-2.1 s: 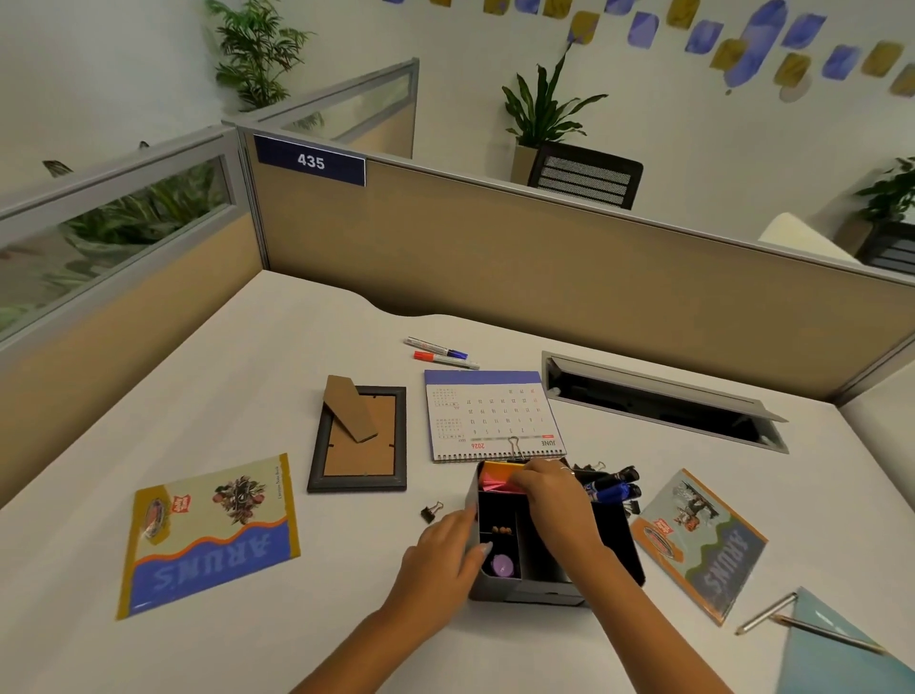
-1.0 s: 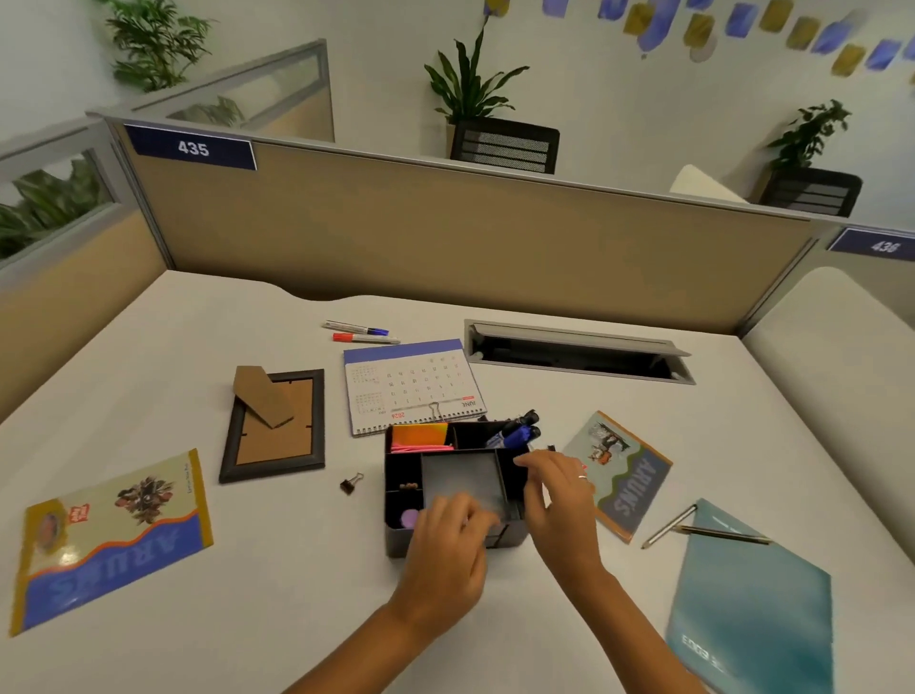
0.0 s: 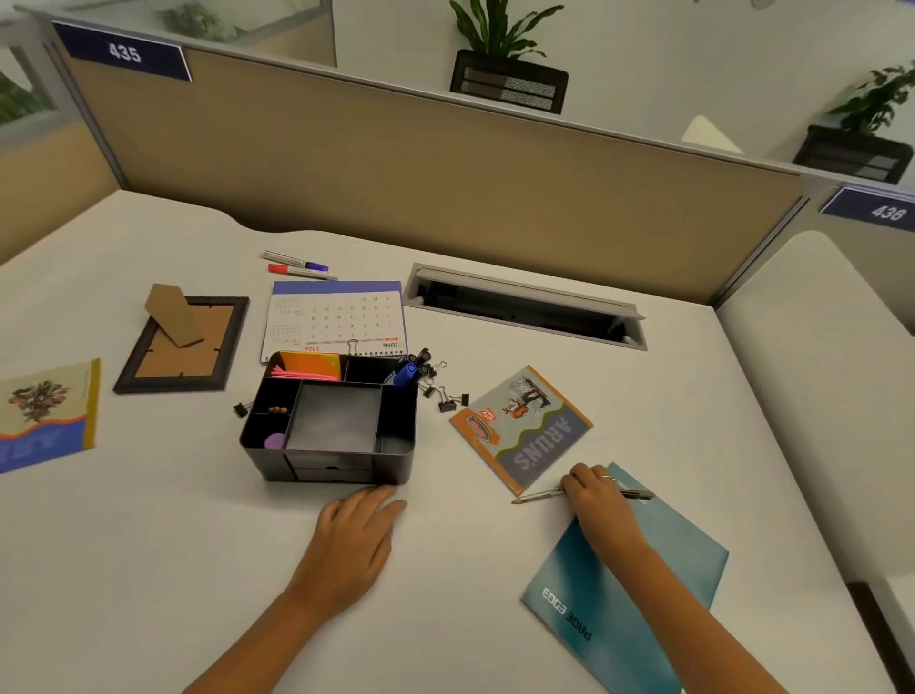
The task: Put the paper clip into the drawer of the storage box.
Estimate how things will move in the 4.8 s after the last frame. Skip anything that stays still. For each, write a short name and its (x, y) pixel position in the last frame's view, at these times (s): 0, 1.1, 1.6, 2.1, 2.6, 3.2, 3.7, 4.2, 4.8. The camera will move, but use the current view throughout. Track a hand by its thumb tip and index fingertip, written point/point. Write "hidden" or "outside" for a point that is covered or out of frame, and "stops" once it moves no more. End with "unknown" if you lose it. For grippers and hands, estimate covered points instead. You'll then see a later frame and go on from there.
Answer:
black desk storage box: (333, 419) (333, 419) (333, 419) (333, 419) (333, 419) (315, 430) (204, 458) (174, 428) (195, 390)
silver pen: (543, 495) (226, 338) (261, 385) hidden hidden hidden hidden hidden hidden
dark metallic pen: (626, 494) (320, 348) (286, 388) hidden hidden hidden hidden hidden hidden
left hand: (386, 533)/(401, 509) (201, 318)/(221, 314) (256, 387)/(267, 374) (270, 426)/(276, 406) (243, 406)/(244, 371) (235, 448)/(235, 407) (111, 498)/(106, 460) (79, 488)/(68, 470) (136, 492)/(112, 465)
right hand: (590, 537)/(572, 509) (322, 348)/(320, 340) (275, 383)/(277, 377) (273, 424)/(277, 401) (394, 410)/(429, 396) (391, 454)/(382, 441) (297, 457)/(281, 442) (268, 389)/(269, 403) (259, 394)/(261, 408)

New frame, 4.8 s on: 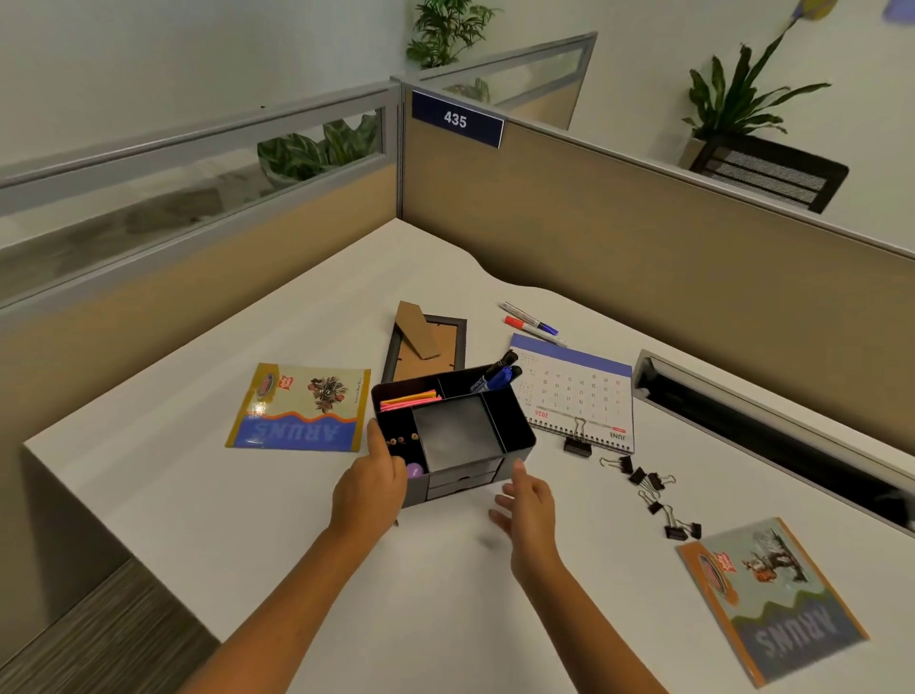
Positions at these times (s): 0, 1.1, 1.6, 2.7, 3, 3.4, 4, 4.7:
black desk storage box: (453, 435) (459, 430) (451, 425) (451, 406) stops
clear plastic drawer: (463, 479) (477, 492) (473, 469) stops
large black binder clip: (578, 445) (578, 445) (578, 445) (484, 468) (473, 468) (463, 472) stops
left hand: (388, 513)/(380, 482) (413, 482)/(391, 462) (387, 442)/(374, 420) (381, 379)/(367, 367) (416, 358)/(422, 356) (428, 349)/(433, 349) (434, 345)/(429, 356) (432, 346)/(422, 361)
right hand: (518, 466)/(509, 476) (484, 506)/(477, 510) (558, 469)/(574, 453) (484, 477)/(486, 458) (469, 464)/(481, 461) (573, 482)/(576, 469) (625, 489)/(625, 464) (607, 495)/(606, 478)

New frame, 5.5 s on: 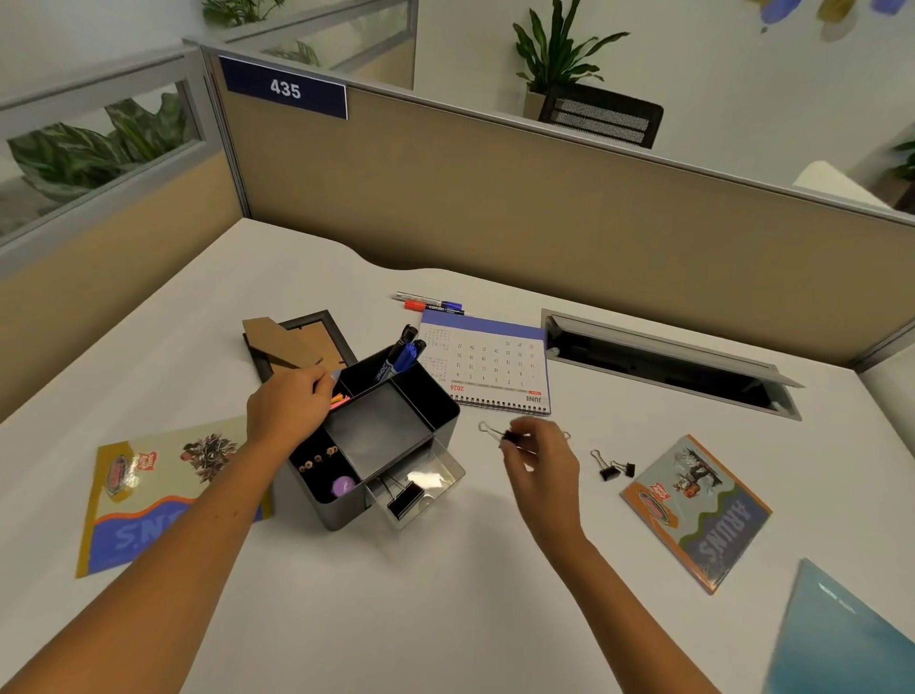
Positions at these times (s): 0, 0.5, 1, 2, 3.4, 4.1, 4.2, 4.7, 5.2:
black binder clip: (512, 436) (419, 474) hidden hidden hidden hidden hidden hidden hidden
black binder clip: (576, 442) (576, 442) (551, 494) hidden hidden hidden hidden hidden hidden
black binder clip: (585, 453) (585, 453) (585, 453) (585, 453) (585, 453) (527, 472) (512, 457) (429, 473) hidden
black binder clip: (608, 471) (608, 471) (608, 471) (608, 471) (608, 471) (608, 471) (608, 471) (608, 471) (572, 477)
black binder clip: (629, 469) (629, 469) (629, 469) (629, 469) (629, 469) (629, 469) (629, 469) (629, 469) (592, 478)
right hand: (506, 444)/(509, 427) (424, 465)/(416, 442) (542, 502)/(545, 482) (470, 445)/(462, 437) (442, 464)/(440, 460) (525, 475)/(521, 468) (504, 463)/(504, 455) (428, 486)/(426, 478) (581, 477)/(603, 451)

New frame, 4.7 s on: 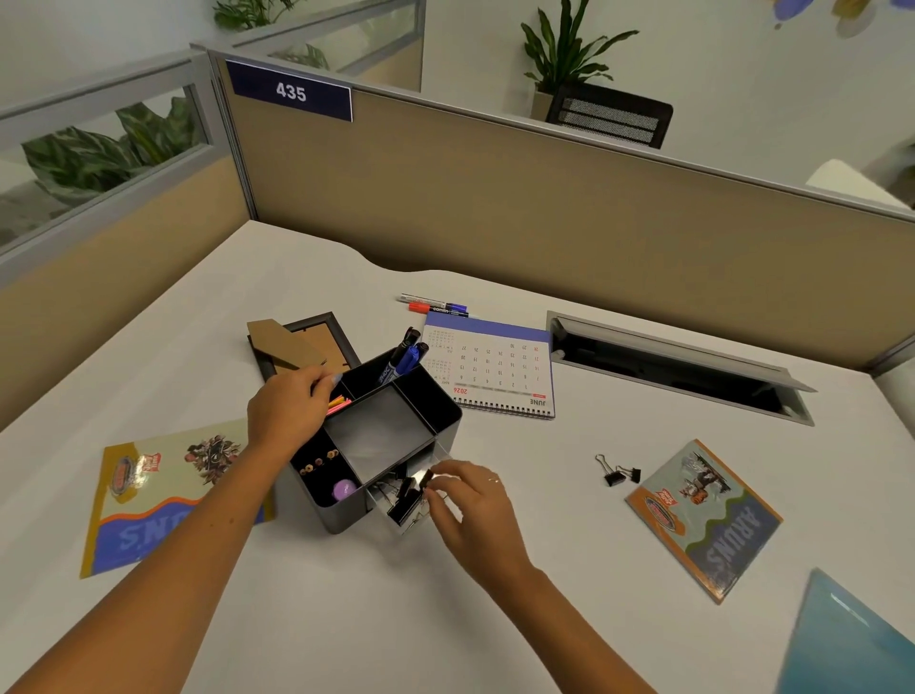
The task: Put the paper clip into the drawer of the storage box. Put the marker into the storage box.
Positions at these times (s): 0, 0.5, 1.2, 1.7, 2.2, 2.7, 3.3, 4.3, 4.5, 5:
black binder clip: (613, 477) (570, 483) (520, 491) (492, 450) (458, 464) (448, 480) (448, 480) hidden hidden hidden
black binder clip: (635, 475) (592, 484) (539, 496) (526, 500) (512, 504) (498, 509) (501, 472) hidden hidden hidden
left hand: (331, 370)/(330, 382) (330, 371)/(331, 379) (331, 372)/(330, 385) (329, 372)/(331, 381) (330, 373)/(331, 383) (330, 371)/(331, 379) (330, 370)/(331, 376) (329, 369)/(332, 379) (336, 369)/(332, 385) (368, 320)/(376, 327)
right hand: (429, 490)/(427, 483) (585, 482)/(608, 455) (522, 503)/(528, 480) (489, 453)/(479, 443) (467, 458)/(454, 451) (492, 513)/(491, 498) (496, 480)/(492, 471) (473, 396)/(471, 394) (473, 353)/(473, 354) (451, 326)/(455, 308)

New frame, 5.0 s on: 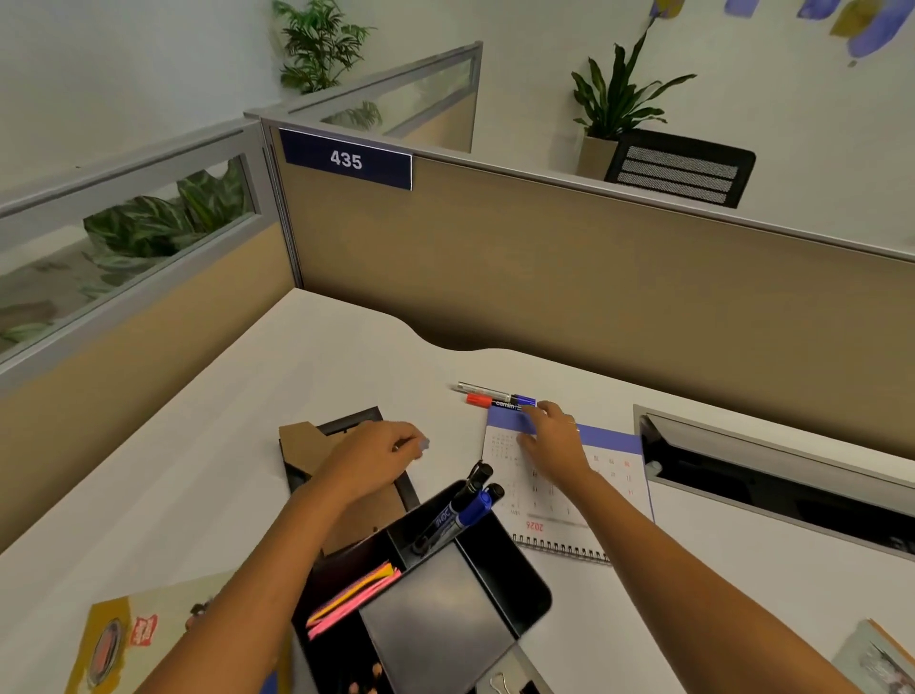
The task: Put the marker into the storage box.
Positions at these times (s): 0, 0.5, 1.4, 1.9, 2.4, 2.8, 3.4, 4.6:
black desk storage box: (426, 615) (426, 615) (426, 615) (426, 615) (426, 615) (426, 615) (426, 615) (543, 657)
red-capped marker: (497, 403) (495, 403) (502, 376) (483, 471) (421, 515) (435, 504) (447, 493) (672, 577)
blue-capped white marker: (496, 393) (490, 393) (511, 368) (496, 430) (524, 507) (475, 519) (460, 503) (690, 594)
left hand: (424, 439)/(432, 444) (413, 432)/(415, 403) (444, 390)/(439, 377) (441, 414)/(443, 419) (428, 496)/(429, 481) (446, 499)/(441, 498) (430, 488)/(450, 461) (408, 614)/(420, 628)
right hand: (520, 431)/(524, 405) (514, 406)/(520, 391) (522, 397)/(520, 399) (522, 467)/(515, 437) (560, 513)/(557, 502) (490, 508)/(496, 486) (469, 499)/(468, 483) outside

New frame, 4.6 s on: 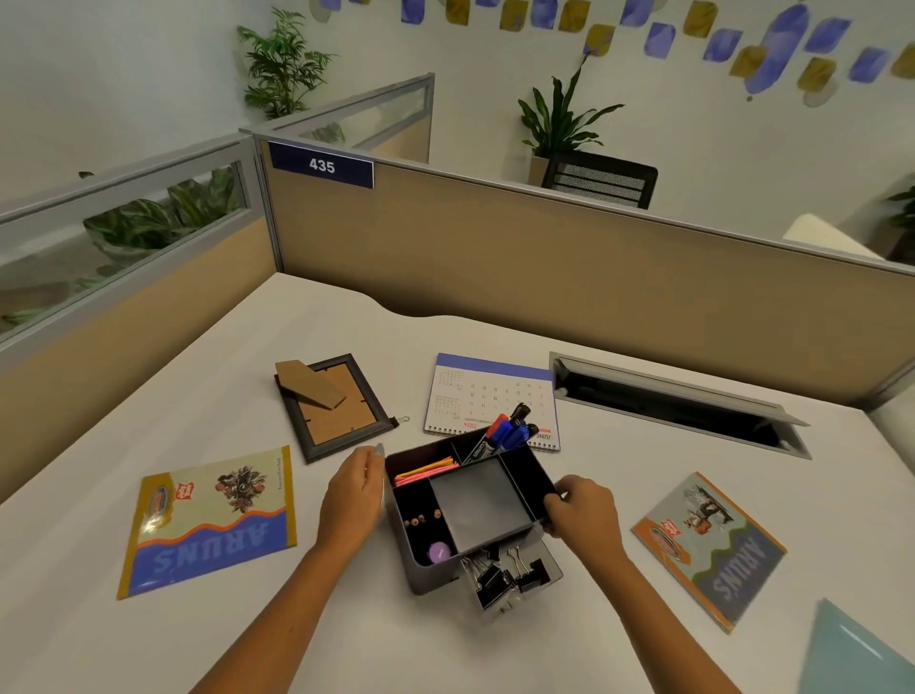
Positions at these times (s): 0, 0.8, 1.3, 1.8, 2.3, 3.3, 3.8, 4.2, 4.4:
black desk storage box: (475, 505) (519, 486) (516, 491) (515, 484) (512, 482) (512, 480) (562, 511) (596, 522) (612, 525)
clear plastic drawer: (510, 577) (510, 577) (510, 577) (510, 577) (534, 558) (543, 538) (651, 537) stops
small black binder clip: (395, 422) (395, 422) (409, 412) (491, 451) hidden hidden hidden hidden hidden
left hand: (377, 451)/(386, 465) (384, 441)/(392, 415) (406, 414)/(407, 410) (486, 466)/(495, 446) (516, 565)/(521, 549) (525, 529)/(516, 518) (468, 453)/(465, 437) (505, 460)/(498, 425) (513, 464)/(491, 433)
right hand: (552, 501)/(545, 501) (593, 510)/(597, 506) (596, 512)/(596, 511) (596, 513)/(597, 511) (592, 512)/(595, 510) (590, 514)/(597, 500) (653, 550)/(648, 525) (695, 543)/(679, 520) (718, 541)/(691, 519)

